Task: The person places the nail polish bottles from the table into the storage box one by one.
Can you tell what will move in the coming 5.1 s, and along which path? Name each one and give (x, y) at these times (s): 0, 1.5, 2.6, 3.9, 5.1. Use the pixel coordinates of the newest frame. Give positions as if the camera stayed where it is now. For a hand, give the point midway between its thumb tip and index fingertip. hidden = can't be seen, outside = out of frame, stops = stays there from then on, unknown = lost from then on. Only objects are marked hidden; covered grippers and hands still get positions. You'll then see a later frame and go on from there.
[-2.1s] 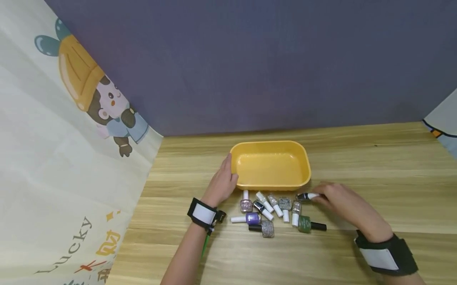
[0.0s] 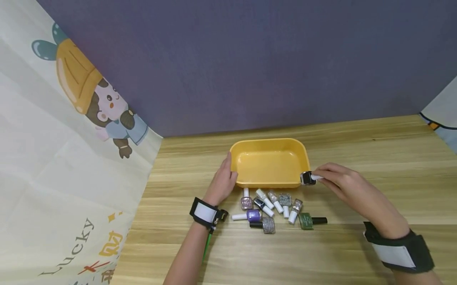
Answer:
black nail polish bottle with white cap: (309, 178) (307, 169) (302, 171) (299, 173) (297, 172)
right hand: (321, 181) (317, 171) (310, 171) (309, 171) (302, 175)

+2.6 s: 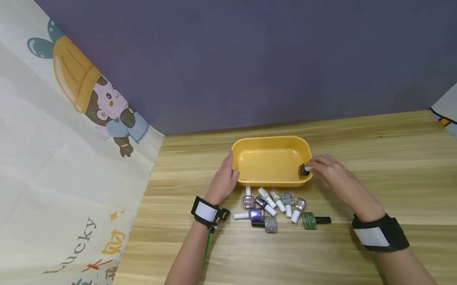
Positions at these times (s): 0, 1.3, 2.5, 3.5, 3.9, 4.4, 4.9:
right hand: (313, 170) (312, 170) (305, 174) (290, 188) (287, 193) (284, 200) (280, 205)

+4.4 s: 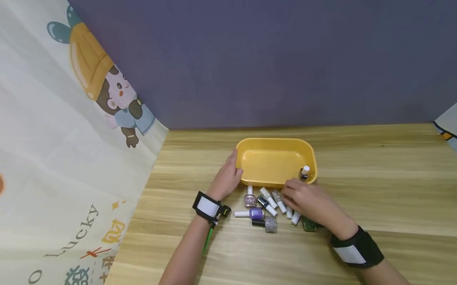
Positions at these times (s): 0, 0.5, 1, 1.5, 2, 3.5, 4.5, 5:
rose-gold glitter nail polish bottle: (278, 199) (278, 199) (278, 199) (279, 196) (280, 198) (280, 196) (283, 194) (284, 191)
right hand: (285, 200) (282, 205) (281, 198) (280, 199) (282, 199) (290, 200) (293, 196) (293, 192)

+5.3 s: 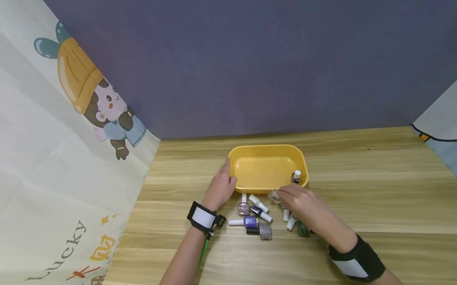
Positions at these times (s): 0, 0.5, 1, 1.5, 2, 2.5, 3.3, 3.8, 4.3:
rose-gold glitter nail polish bottle: (274, 196) (276, 191) (280, 186) (284, 181) stops
right hand: (283, 199) (285, 196) (288, 191) (293, 186) stops

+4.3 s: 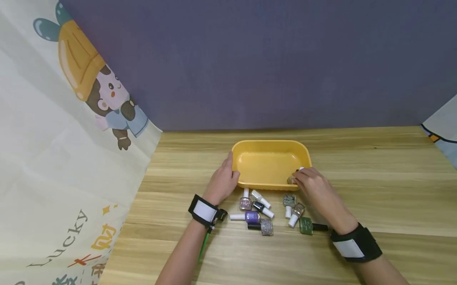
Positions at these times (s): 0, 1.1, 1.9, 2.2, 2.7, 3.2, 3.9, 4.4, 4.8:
right hand: (296, 181) (285, 187) (266, 210) stops

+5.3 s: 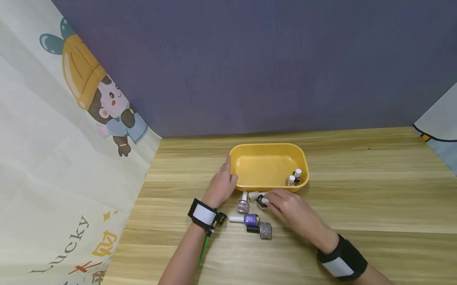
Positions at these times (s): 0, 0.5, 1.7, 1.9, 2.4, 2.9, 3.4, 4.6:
dark green nail polish bottle with white cap: (263, 202) (267, 194) (275, 185) (276, 184) (280, 180) stops
right hand: (268, 203) (273, 196) (282, 189) (284, 188) (289, 185) stops

